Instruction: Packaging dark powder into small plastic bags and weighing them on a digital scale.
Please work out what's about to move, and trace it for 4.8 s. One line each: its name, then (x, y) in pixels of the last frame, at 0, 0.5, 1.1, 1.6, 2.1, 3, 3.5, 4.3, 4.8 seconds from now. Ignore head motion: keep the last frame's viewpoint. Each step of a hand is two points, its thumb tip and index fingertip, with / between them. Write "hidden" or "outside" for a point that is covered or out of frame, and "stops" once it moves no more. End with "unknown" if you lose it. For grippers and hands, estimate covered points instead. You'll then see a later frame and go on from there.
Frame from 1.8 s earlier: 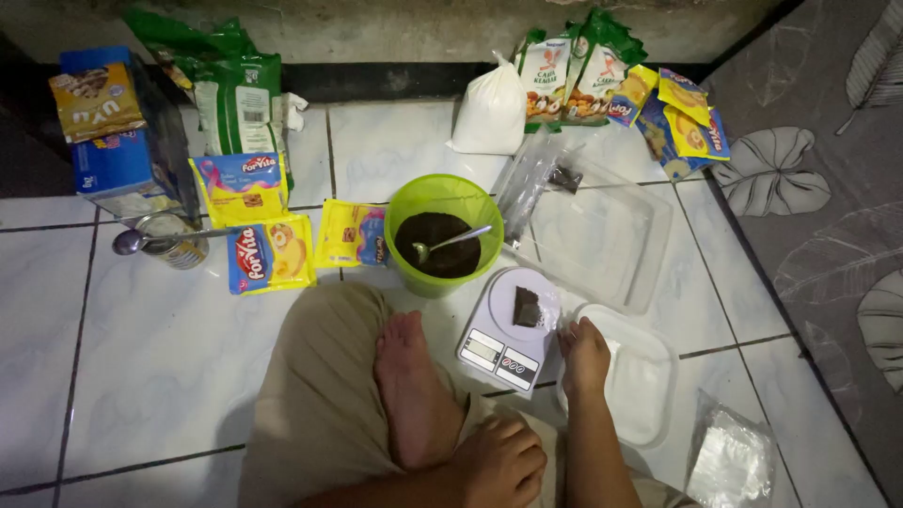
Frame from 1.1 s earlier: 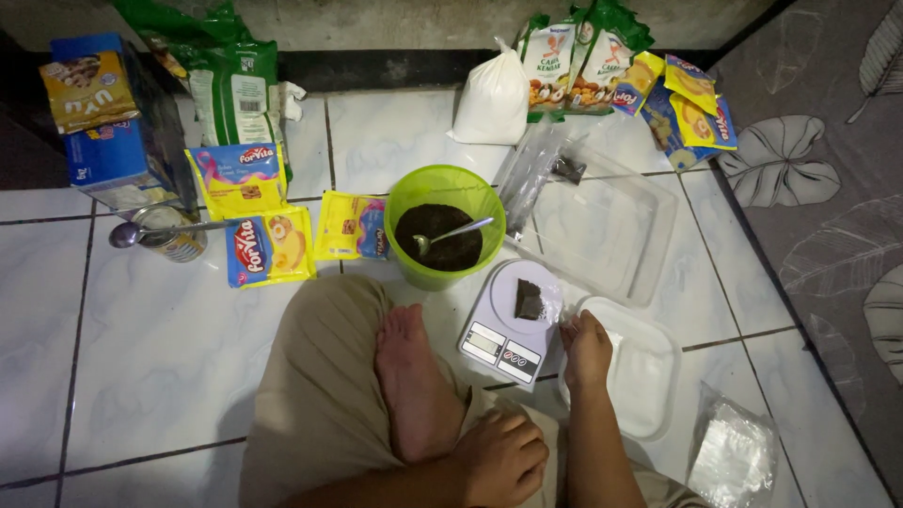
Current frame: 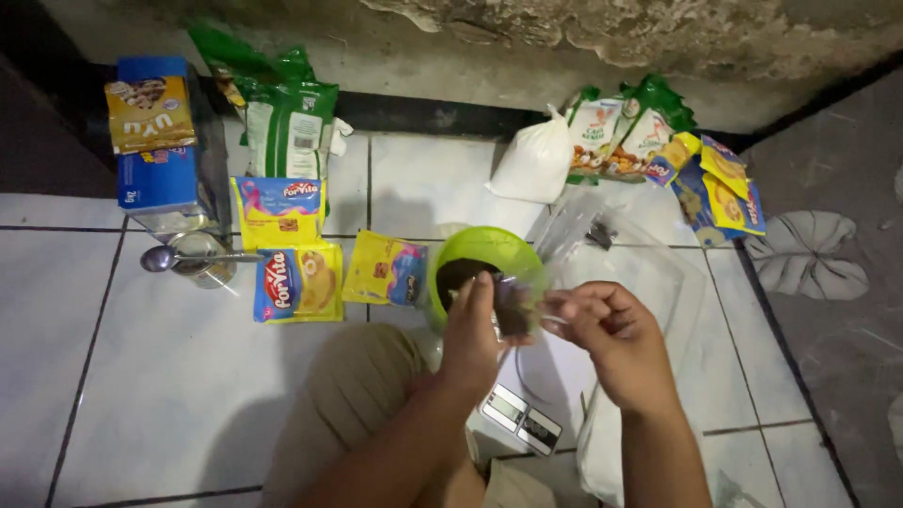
small plastic bag of dark powder: (518, 305) (464, 271) (458, 268) (462, 272) (465, 276) (443, 273) (441, 275) (446, 270) (426, 276)
metal scooping spoon: (459, 295) (459, 295) (459, 295) (459, 295) (459, 295) (475, 296) (485, 297) (508, 257) (486, 283)
left hand: (487, 275)/(508, 280) (430, 252)/(455, 259) (416, 252)/(438, 257) (421, 253)/(438, 253) (420, 251)/(446, 262) (394, 250)/(418, 251) (393, 250)/(414, 253) (396, 250)/(425, 259) (397, 250)/(424, 246)
right hand: (564, 306)/(571, 292) (505, 311)/(505, 291) (499, 294)/(501, 279) (507, 295)/(502, 294) (494, 312)/(501, 271) (490, 294)/(502, 295) (491, 298)/(496, 294) (536, 257)/(546, 272) (510, 286)/(507, 287)

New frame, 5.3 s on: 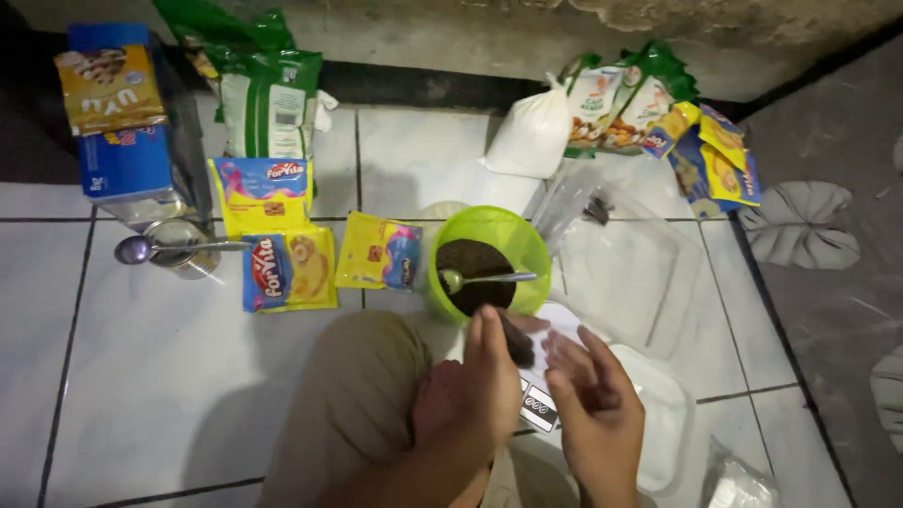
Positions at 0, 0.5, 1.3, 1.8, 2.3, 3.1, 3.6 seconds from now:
small plastic bag of dark powder: (522, 341) (606, 382) (558, 342) stops
left hand: (485, 311)/(528, 323) (580, 470)/(581, 467) (553, 470)/(545, 473) outside/(538, 491) outside/(545, 501) stops
right hand: (551, 375)/(578, 332) (628, 366)/(625, 373) (594, 359)/(596, 342) (612, 359)/(612, 352) (614, 363)/(615, 356) (614, 365)/(614, 359) (598, 363)/(610, 358)

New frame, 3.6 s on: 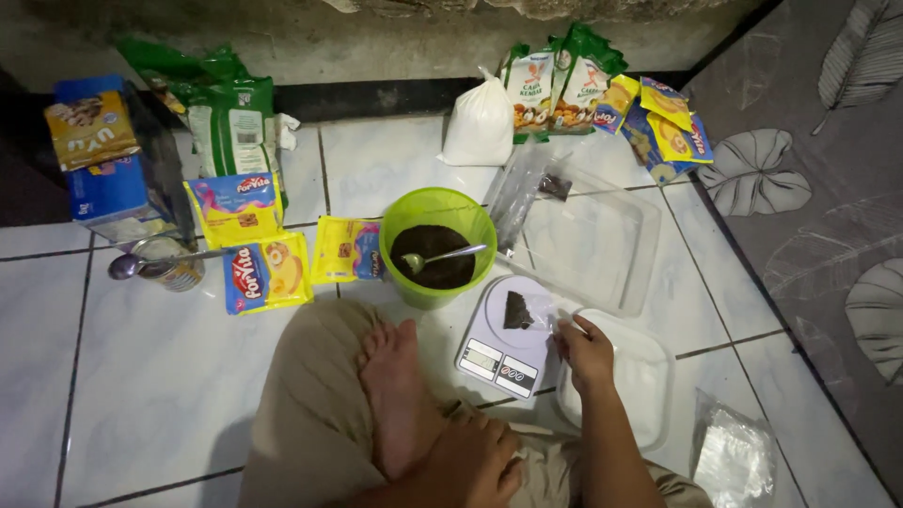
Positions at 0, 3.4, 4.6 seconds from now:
left hand: (523, 467)/(510, 447) (412, 347)/(409, 337) unknown
right hand: (561, 324)/(575, 319) (685, 307)/(691, 308) (654, 386)/(660, 382)

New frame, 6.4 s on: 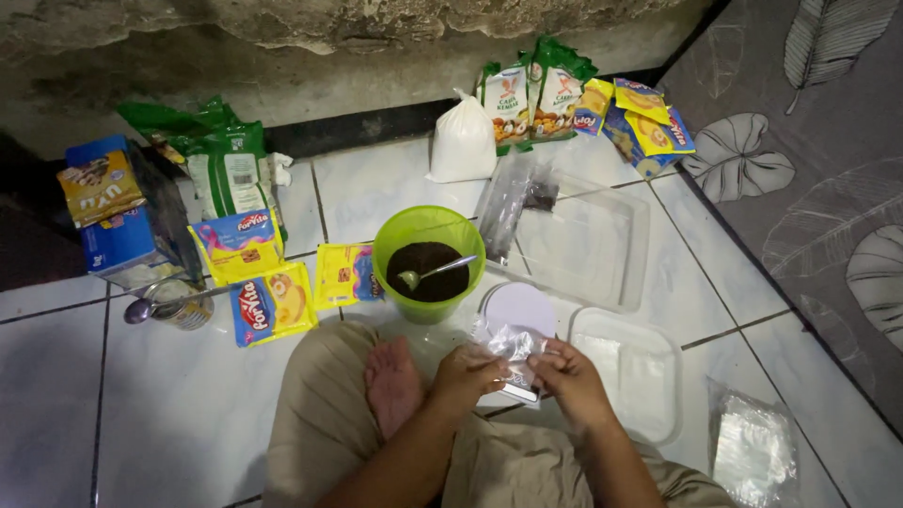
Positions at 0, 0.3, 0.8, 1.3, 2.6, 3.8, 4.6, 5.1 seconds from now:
small plastic bag of dark powder: (514, 354) (516, 365) (505, 359) (507, 361) (495, 337) (354, 241) (354, 234) (378, 234)
metal scooping spoon: (433, 272) (433, 272) (433, 272) (433, 272) (433, 272) hidden (424, 263) (465, 238)
left hand: (507, 362)/(494, 358) (504, 360)/(492, 351) (498, 353)/(490, 353) (508, 369)/(474, 331) (489, 342)/(487, 336) (346, 246)/(333, 240) (343, 236)/(334, 226) (364, 228)/(371, 226)
right hand: (530, 362)/(531, 343) (536, 359)/(539, 346) (532, 361)/(530, 346) (533, 360)/(525, 358) (621, 333)/(588, 336) (447, 256)/(453, 266) (423, 262)/(433, 268) (475, 238)/(476, 242)

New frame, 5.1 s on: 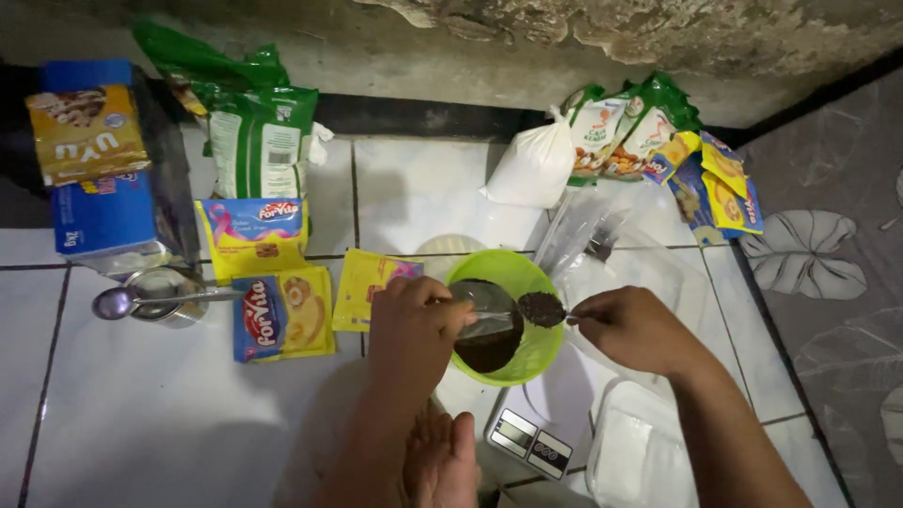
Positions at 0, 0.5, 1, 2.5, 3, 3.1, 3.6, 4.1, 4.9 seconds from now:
small plastic bag of dark powder: (480, 310) (501, 310) (502, 299) (476, 303) (485, 308) (486, 309) (502, 312) (483, 295) (508, 319)
metal scooping spoon: (557, 315) (550, 315) (539, 295) (496, 329) (562, 313) (562, 315) (541, 315) (557, 288) hidden
left hand: (463, 300)/(470, 295) (495, 311)/(488, 314) (499, 297)/(503, 299) (464, 309)/(465, 302) (474, 304)/(476, 289) (476, 304)/(477, 291) (489, 310)/(491, 307) (485, 301)/(484, 292) (505, 305)/(496, 291)
right hand: (578, 325)/(570, 323) (562, 323)/(566, 330) (586, 314)/(594, 330) (504, 323)/(519, 333) (586, 319)/(577, 321) (589, 321)/(577, 323) (555, 319)/(559, 327) (606, 322)/(596, 315) (515, 348)/(515, 274)

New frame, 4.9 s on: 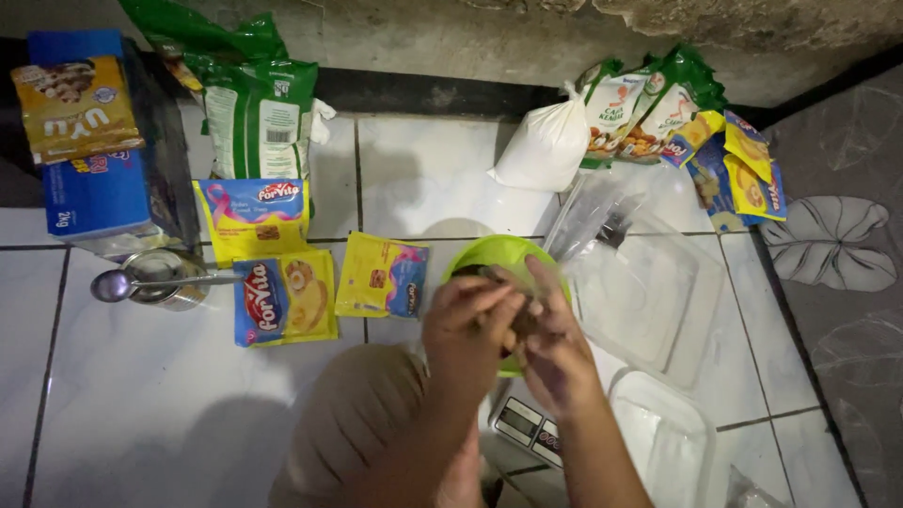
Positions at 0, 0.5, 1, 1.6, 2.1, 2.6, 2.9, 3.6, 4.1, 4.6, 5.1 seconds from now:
small plastic bag of dark powder: (521, 310) (534, 312) (531, 324) (634, 388) (581, 378) (581, 379) (578, 376) (578, 374) (580, 376) (602, 392) (612, 426)
left hand: (517, 295)/(508, 281) (500, 298)/(491, 263) (473, 283)/(479, 264) (397, 264)/(410, 255) (406, 320)/(418, 320) (496, 473)/(495, 425) (488, 472)/(487, 431) (490, 471)/(500, 434) (491, 470)/(500, 434) (519, 488)/(522, 452) (600, 432)/(606, 405)
right hand: (528, 341)/(528, 262) (566, 296)/(530, 292) (559, 288)/(525, 300) (660, 375)/(639, 368) (613, 383)/(606, 368) (623, 395)/(628, 384) (627, 400)/(631, 387) (629, 400)/(632, 388) (628, 400)/(633, 388) (618, 398)/(618, 393) (652, 407)/(659, 389)

